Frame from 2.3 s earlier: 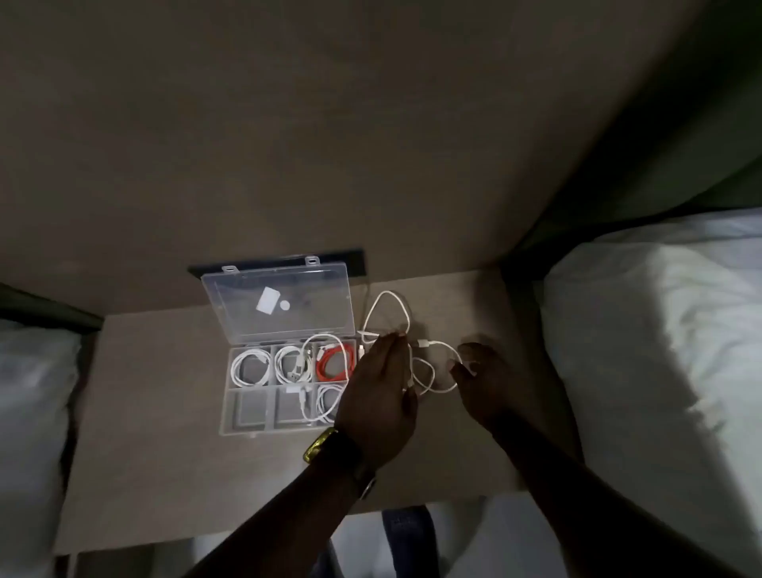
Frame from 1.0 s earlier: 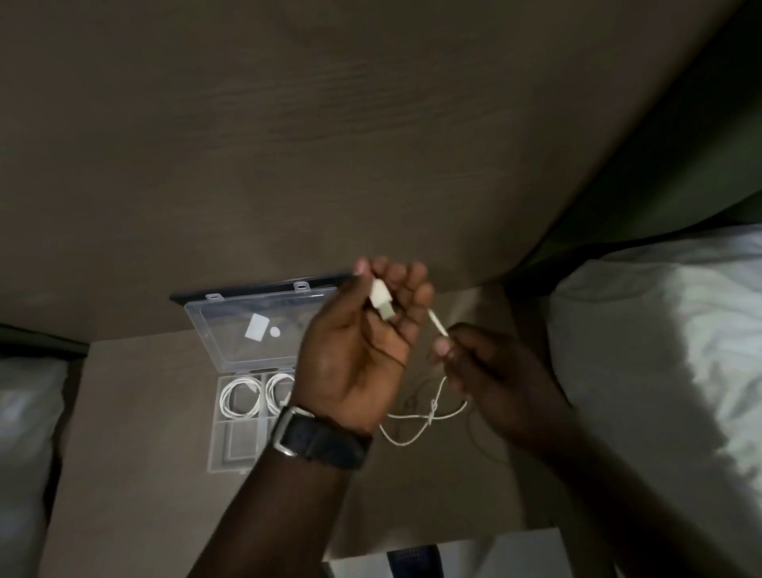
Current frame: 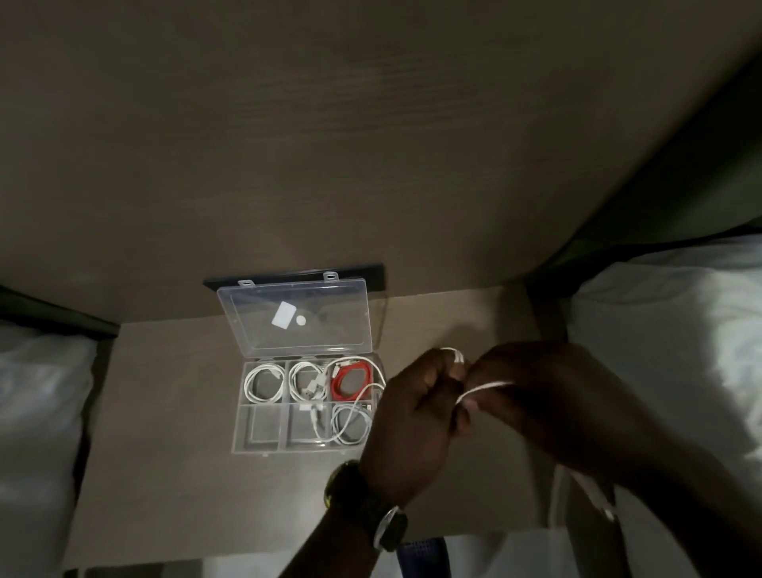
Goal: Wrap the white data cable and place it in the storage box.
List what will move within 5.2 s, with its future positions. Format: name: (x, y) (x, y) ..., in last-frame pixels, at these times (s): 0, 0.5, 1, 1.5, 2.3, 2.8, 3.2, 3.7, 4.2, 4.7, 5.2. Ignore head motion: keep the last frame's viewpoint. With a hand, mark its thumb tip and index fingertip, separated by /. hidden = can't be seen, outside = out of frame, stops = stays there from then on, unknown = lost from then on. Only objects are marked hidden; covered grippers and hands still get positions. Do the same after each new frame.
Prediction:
white data cable: (469, 381) (410, 393) (464, 414) (413, 405) (400, 390) (448, 455) (425, 475) (440, 467) (392, 448) (260, 417) (256, 433)
left hand: (455, 364)/(471, 393) (382, 335)/(406, 341) (462, 373)/(484, 411) (393, 344)/(416, 349) (373, 350)/(391, 350) (461, 396)/(464, 435) (455, 370)/(448, 456) (435, 377)/(426, 465) (366, 385)/(379, 432) (236, 423)/(249, 396) (240, 437)/(250, 426)
right hand: (470, 397)/(467, 400) (450, 419)/(456, 447) (475, 392)/(484, 380) (431, 463)/(423, 483) (440, 438)/(421, 401) (458, 436)/(450, 447) unknown

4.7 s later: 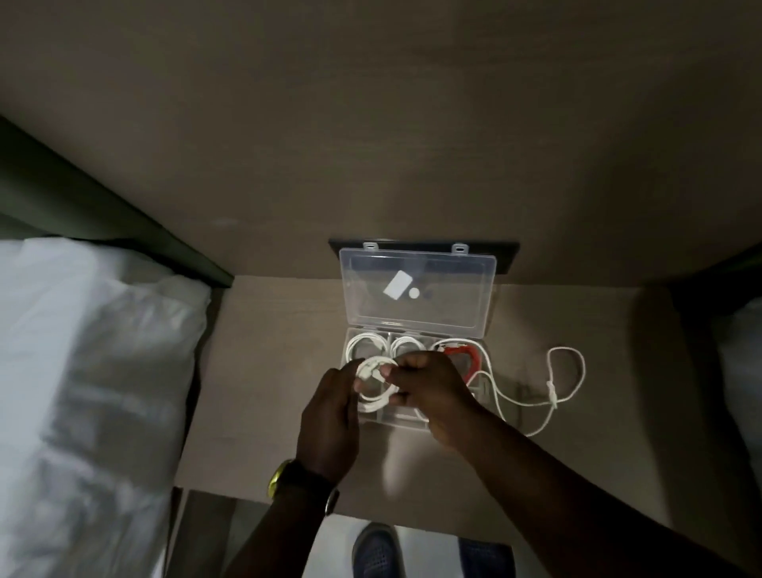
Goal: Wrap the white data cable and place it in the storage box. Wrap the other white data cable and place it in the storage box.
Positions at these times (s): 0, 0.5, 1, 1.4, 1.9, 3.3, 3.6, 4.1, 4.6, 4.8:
white data cable: (375, 383) (361, 399) (358, 401) (354, 408) (350, 406) (358, 400) stops
white data cable: (530, 391) (530, 391) (530, 391) (530, 391) (530, 391) (530, 391) (530, 391) (552, 401) (704, 379) (697, 391)
left hand: (353, 384)/(364, 360) (343, 399)/(354, 391) (347, 419)/(352, 393) (344, 418)/(343, 393) (340, 429)/(349, 401) (350, 433)/(356, 414) (470, 441)/(483, 433) (608, 426)/(622, 405) (721, 362)/(719, 393) (667, 376)/(675, 396)
right hand: (381, 372)/(381, 377) (359, 384)/(363, 392) (369, 387)/(364, 392) (360, 433)/(364, 408) (357, 415)/(360, 409) (400, 436)/(392, 427) (575, 413)/(560, 405) (615, 422)/(607, 420) outside outside

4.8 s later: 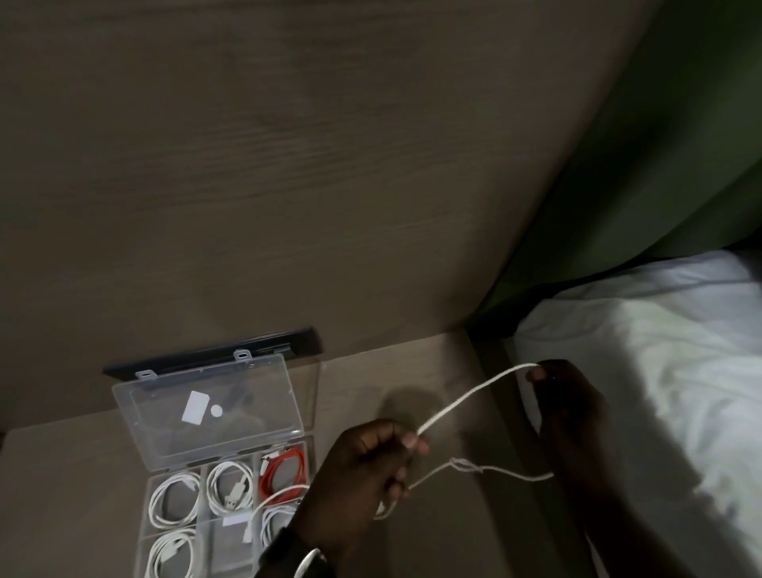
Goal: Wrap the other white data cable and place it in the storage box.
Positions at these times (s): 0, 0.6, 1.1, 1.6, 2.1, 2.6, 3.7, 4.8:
white data cable: (458, 435) (423, 443) (392, 423) (397, 414) (364, 411) (365, 426) (309, 409) (324, 514)
left hand: (418, 437)/(427, 455) (437, 428)/(457, 443) (398, 374)/(411, 374) (379, 369)/(400, 398) (367, 390)/(381, 402) (340, 388)/(354, 393) (315, 400)/(333, 413) (294, 450)/(318, 518)
right hand: (535, 371)/(528, 382) (436, 420)/(422, 426) (415, 509)/(406, 521) (435, 382)/(447, 401) (397, 507)/(399, 514) (393, 436)/(387, 457) outside/(338, 535) (330, 502)/(314, 513)

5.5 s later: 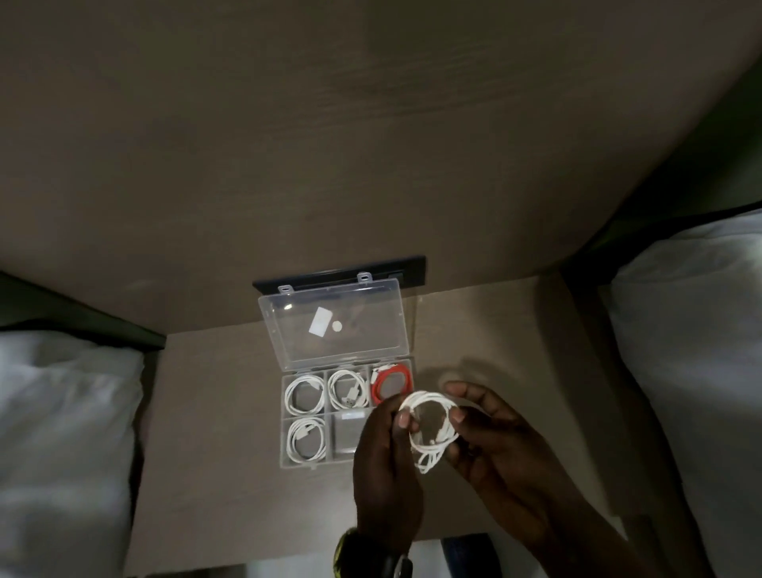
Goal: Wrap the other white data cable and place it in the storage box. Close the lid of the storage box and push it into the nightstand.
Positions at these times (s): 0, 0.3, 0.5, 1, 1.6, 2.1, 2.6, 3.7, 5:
white data cable: (306, 440) (306, 440) (306, 440) (306, 440) (306, 440) (306, 440) (306, 440) (306, 440) (322, 361)
white data cable: (429, 427) (356, 432) (343, 424) (347, 439) (351, 445) (351, 446) (351, 447) (351, 447) (354, 359)
clear plastic storage box with lid: (348, 405) (348, 405) (348, 405) (348, 405) (348, 405) (348, 405) (348, 405) (357, 419) (359, 337)
left hand: (400, 413)/(417, 396) (340, 425)/(356, 408) (325, 424)/(335, 406) (338, 442)/(337, 414) (338, 457)/(345, 434) (346, 449)/(352, 431) (335, 451)/(342, 433) (323, 481)/(312, 439) (324, 386)/(323, 349)
right hand: (448, 419)/(440, 394) (371, 422)/(364, 407) (357, 420)/(346, 408) (366, 435)/(348, 422) (359, 467)/(361, 444) (365, 457)/(361, 450) (369, 421)/(365, 420) (397, 482)/(391, 437) (401, 375)/(390, 348)

